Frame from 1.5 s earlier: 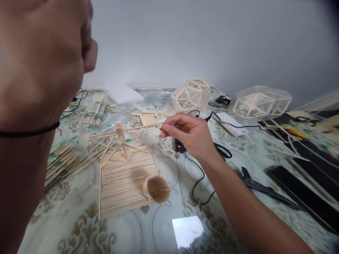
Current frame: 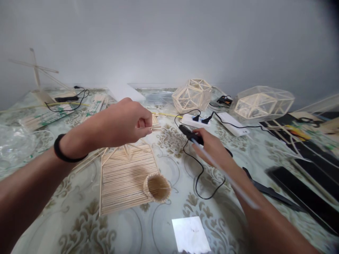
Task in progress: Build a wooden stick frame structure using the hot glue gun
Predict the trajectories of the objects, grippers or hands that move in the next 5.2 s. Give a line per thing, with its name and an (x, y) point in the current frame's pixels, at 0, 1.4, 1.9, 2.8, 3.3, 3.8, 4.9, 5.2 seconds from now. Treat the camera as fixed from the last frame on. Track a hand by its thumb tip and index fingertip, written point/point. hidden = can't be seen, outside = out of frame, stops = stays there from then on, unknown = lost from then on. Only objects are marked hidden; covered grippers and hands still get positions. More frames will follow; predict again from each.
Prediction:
black hot glue gun: (192, 135) (181, 142) (180, 143) (186, 142) (189, 143) (178, 147) (172, 147) (172, 147)
right hand: (192, 143)/(189, 134) (162, 142)/(173, 149) (162, 142)/(172, 149) (168, 141)/(175, 148) (169, 141)/(178, 149) (186, 148)/(179, 144) (162, 129)/(160, 129) (163, 128)/(160, 128)

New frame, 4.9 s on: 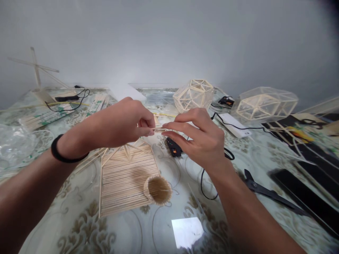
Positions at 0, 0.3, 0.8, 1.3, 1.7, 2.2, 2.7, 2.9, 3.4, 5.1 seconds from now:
thin wooden stick crossbar: (157, 130) (158, 130) (158, 129) (158, 129) (158, 130) (129, 133) (129, 133) (130, 132) (131, 133) (155, 130)
left hand: (150, 129)/(148, 136) (151, 130)/(151, 135) (152, 131)/(151, 135) (150, 131)/(151, 135) (149, 131)/(149, 137) (99, 95)/(101, 99) (96, 133)/(100, 131) (96, 134)/(100, 133) (98, 136)/(102, 133) (151, 129)/(151, 122)

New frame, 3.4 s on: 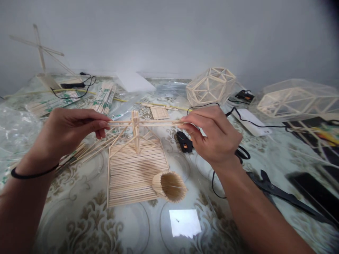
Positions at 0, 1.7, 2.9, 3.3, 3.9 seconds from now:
thin wooden stick crossbar: (144, 123) (173, 120) (178, 119) (180, 122) (180, 122)
left hand: (107, 125)/(111, 122) (169, 119)/(168, 111) (175, 120)/(162, 121) (178, 119)/(164, 121) (174, 122)/(166, 125)
right hand: (180, 124)/(177, 120) (180, 124)/(178, 120) (185, 127)/(180, 120) (193, 118)/(184, 118) (189, 118)/(187, 125)

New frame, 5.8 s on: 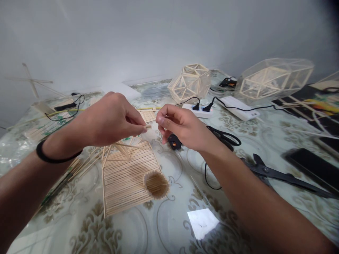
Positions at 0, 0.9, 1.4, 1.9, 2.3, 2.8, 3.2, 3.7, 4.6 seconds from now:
right hand: (151, 119)/(159, 125) (151, 123)/(155, 128) (165, 109)/(169, 116) (157, 120)/(155, 117) (143, 130)/(147, 127) (144, 132)/(150, 131) (144, 129)/(149, 130) (143, 129)/(149, 130) (143, 125)/(148, 123)

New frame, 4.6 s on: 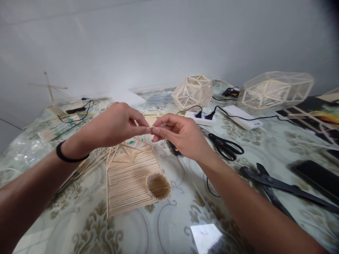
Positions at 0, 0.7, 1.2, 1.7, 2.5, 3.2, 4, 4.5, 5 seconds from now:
thin wooden stick crossbar: (150, 128) (151, 127) (150, 131) (125, 135) (127, 134) (126, 134) (114, 137) (116, 137) (121, 136)
right hand: (150, 129)/(154, 127) (156, 122)/(159, 124) (154, 134)/(150, 138) (153, 133)/(148, 136) (149, 135)/(145, 129) (150, 131)/(144, 134) (150, 129)/(137, 132) (146, 129)/(139, 128) (141, 126)/(138, 127)

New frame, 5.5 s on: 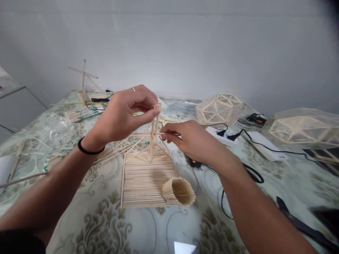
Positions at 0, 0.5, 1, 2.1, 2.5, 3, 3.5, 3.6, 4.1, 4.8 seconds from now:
thin wooden stick crossbar: (148, 134) (147, 133) (139, 133) (161, 135) (164, 134) (164, 135) (165, 135) (165, 135) (163, 136) (160, 136)
left hand: (158, 112)/(156, 115) (157, 114)/(154, 117) (144, 108)/(143, 116) (155, 138)/(152, 136) (156, 138)/(154, 137) (158, 137)/(152, 138) (161, 138)/(153, 139) (161, 139)/(152, 140) (160, 138)/(154, 139) (158, 136)/(152, 135)
right hand: (163, 134)/(160, 140) (155, 134)/(156, 137) (157, 137)/(157, 137) (157, 137)/(157, 129) (162, 134)/(160, 138) (158, 137)/(157, 139) (157, 138)/(160, 141) (157, 138)/(160, 140) (156, 138)/(158, 138) (165, 135)/(163, 137)

